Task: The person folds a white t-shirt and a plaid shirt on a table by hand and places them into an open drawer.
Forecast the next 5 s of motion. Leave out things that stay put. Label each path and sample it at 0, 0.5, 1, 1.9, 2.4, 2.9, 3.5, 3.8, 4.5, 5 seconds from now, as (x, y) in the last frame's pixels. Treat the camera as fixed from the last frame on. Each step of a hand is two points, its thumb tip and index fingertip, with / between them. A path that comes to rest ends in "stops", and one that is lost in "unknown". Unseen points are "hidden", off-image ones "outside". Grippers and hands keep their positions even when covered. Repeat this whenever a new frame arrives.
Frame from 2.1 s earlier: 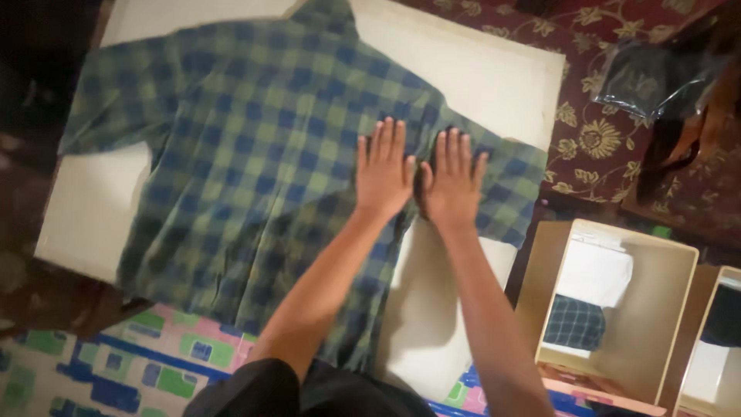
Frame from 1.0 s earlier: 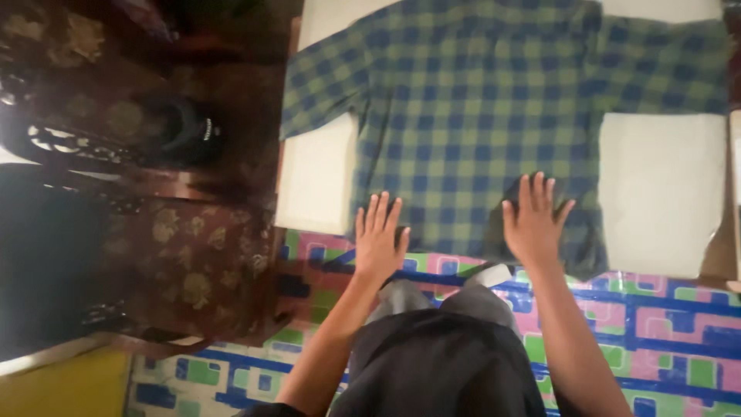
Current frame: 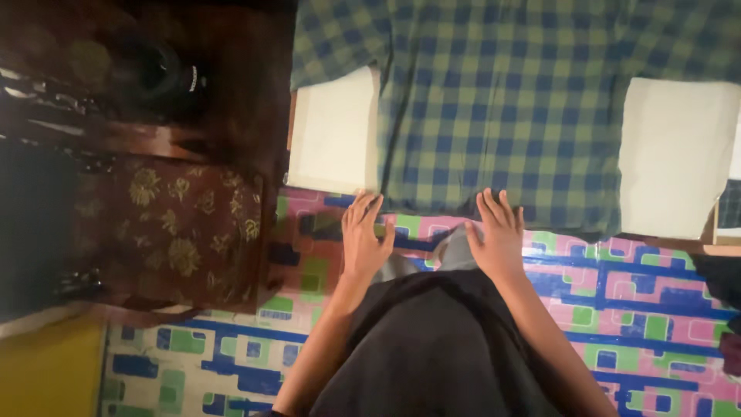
green and blue plaid shirt: (504, 98) (506, 77) (494, 98) (471, 112) (481, 101) (473, 97) (505, 85) (543, 81) (501, 98) (502, 99)
left hand: (386, 220)/(379, 202) (391, 138)/(378, 126) (304, 104)/(274, 133) (228, 133)/(219, 126) (222, 150)/(211, 146) (229, 120)/(210, 119) (376, 34)/(358, 4) (457, 27)/outside outside (506, 17)/outside
right hand: (469, 224)/(479, 197) (479, 133)/(487, 100) (483, 42)/(500, 5) (319, 77)/(338, 51) (309, 56)/(315, 23) (288, 76)/(287, 49) (408, 172)/(412, 148) (549, 84)/(566, 56) (521, 8)/outside (521, 20)/outside

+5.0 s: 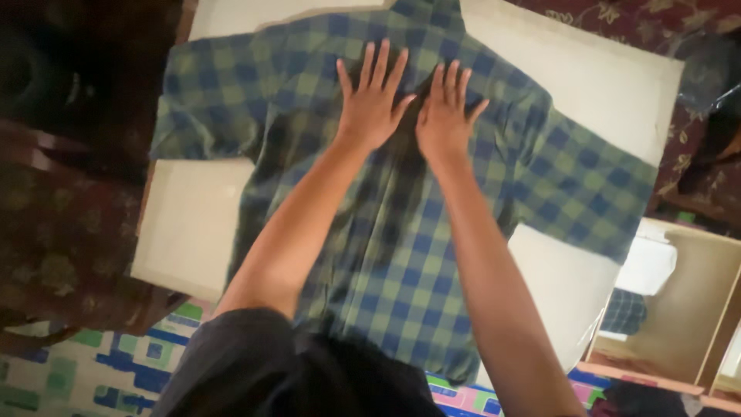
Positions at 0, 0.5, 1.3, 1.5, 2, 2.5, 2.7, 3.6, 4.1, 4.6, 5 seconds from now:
green and blue plaid shirt: (394, 185) (387, 170) (403, 214) (406, 223) (419, 233) (405, 220) (405, 215) (401, 225) (404, 225) (417, 214) (433, 223)
left hand: (409, 101)/(400, 57) (294, 250)/(289, 215) (283, 270)/(280, 237) (285, 275)/(283, 241) (298, 292)/(272, 270) (273, 257)/(267, 259) (267, 261)/(265, 256) (275, 274)/(279, 268) (280, 281)/(281, 277) (281, 283)/(281, 282) (338, 265)/(337, 236)
right hand: (427, 107)/(440, 71) (359, 289)/(379, 264) (443, 321)/(467, 296) (464, 331)/(490, 309) (478, 338)/(495, 319) (497, 329)/(528, 332) (509, 318)/(537, 335) (503, 334)/(505, 332) (485, 333)/(490, 332) (494, 336)/(501, 333) (430, 274)/(459, 252)

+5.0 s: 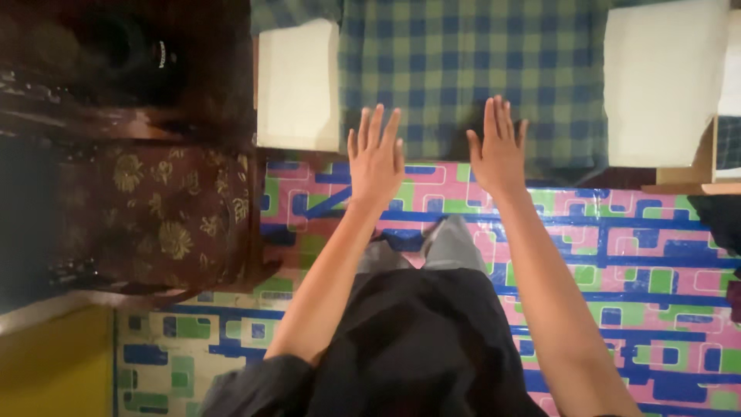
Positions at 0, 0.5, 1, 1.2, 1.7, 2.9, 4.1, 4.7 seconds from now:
green and blue plaid shirt: (472, 70) (432, 33) (415, 61) (424, 64) (426, 59) (400, 58) (417, 41) (392, 31)
left hand: (389, 142)/(381, 113) (379, 101)/(367, 66) outside outside (276, 2)/outside (94, 42)/(112, 38) (316, 28)/(305, 17) outside
right hand: (479, 131)/(504, 98) (485, 77)/(508, 42) outside outside (433, 4)/outside (288, 92)/(277, 52) (519, 69)/(561, 29) (489, 63)/(522, 38)

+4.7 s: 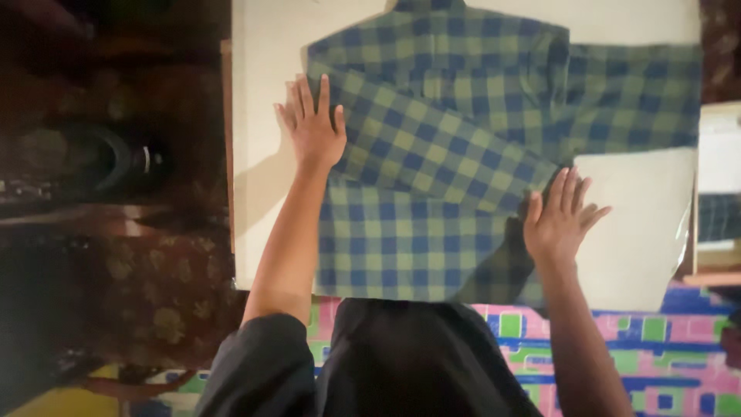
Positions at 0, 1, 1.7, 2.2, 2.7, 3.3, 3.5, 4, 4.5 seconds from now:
green and blue plaid shirt: (440, 156) (447, 173) (448, 178) (440, 177) (406, 164) (406, 175) (410, 176) (416, 176) (418, 185)
left hand: (338, 108)/(323, 78) (352, 107)/(339, 74) (433, 136)/(419, 104) (441, 215)/(434, 181) (319, 98)/(304, 68) (298, 109)/(292, 78) (301, 114)/(295, 82) (377, 183)/(381, 148) (479, 220)/(470, 188)
right hand: (534, 190)/(565, 168) (515, 189)/(550, 170) (517, 198)/(553, 178) (508, 202)/(543, 179) (474, 185)/(507, 163) (454, 185)/(485, 160) (491, 209)/(524, 185) (687, 190)/(675, 203) (719, 148)/(704, 134)

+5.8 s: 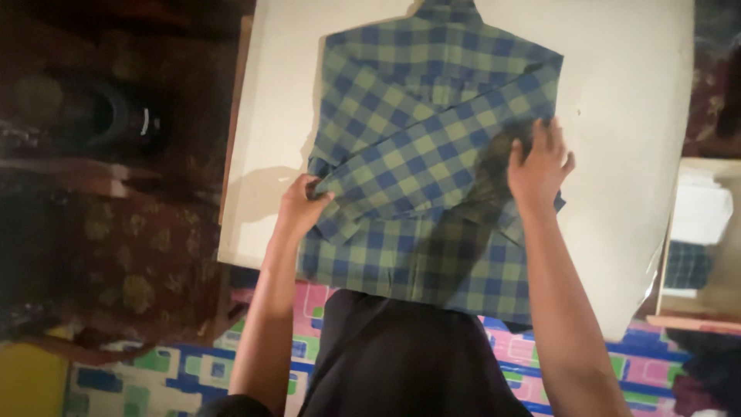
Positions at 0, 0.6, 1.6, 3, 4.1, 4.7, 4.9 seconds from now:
green and blue plaid shirt: (434, 162) (429, 177) (422, 164) (426, 161) (437, 175) (471, 206) (471, 206)
left hand: (330, 196)/(317, 182) (331, 201)/(312, 187) (382, 188)/(359, 152) (382, 194)/(357, 160) (387, 201)/(367, 169) (353, 322)/(311, 314) (344, 313)/(313, 302)
right hand: (517, 143)/(543, 119) (546, 93)/(564, 88) (444, 117)/(470, 77) (401, 95)/(427, 64) (530, 240)/(554, 224) (568, 328)/(591, 304) (594, 335)/(655, 334)

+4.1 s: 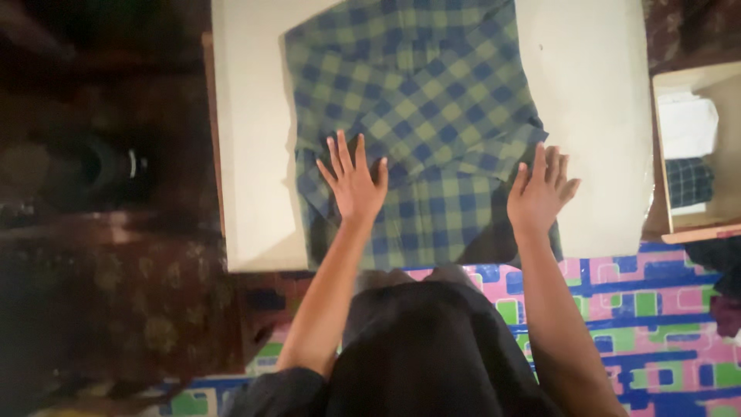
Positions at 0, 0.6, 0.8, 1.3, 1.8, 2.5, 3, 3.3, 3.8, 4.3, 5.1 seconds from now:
green and blue plaid shirt: (423, 127) (461, 148) (461, 148) (472, 167) (463, 194) (430, 74) (432, 86) (413, 92) (397, 120) (392, 124) (412, 153)
left hand: (382, 162)/(356, 136) (376, 285)/(335, 287) (366, 281)/(335, 279) (351, 267)/(343, 258) (347, 287)/(348, 278) (257, 85)/(284, 72) (329, 190)/(297, 186) (297, 190)/(283, 196) (289, 212)/(268, 200) (377, 132)/(369, 81) (274, 134)/(258, 128)
right hand: (522, 167)/(541, 147) (576, 240)/(592, 213) (601, 243)/(656, 228) (582, 258)/(577, 249) (583, 283)/(579, 276) (645, 20)/(612, 23) (549, 156)/(582, 141) (534, 155)/(551, 149) (523, 181)/(545, 171) (422, 118)/(420, 97) (520, 97)/(537, 91)

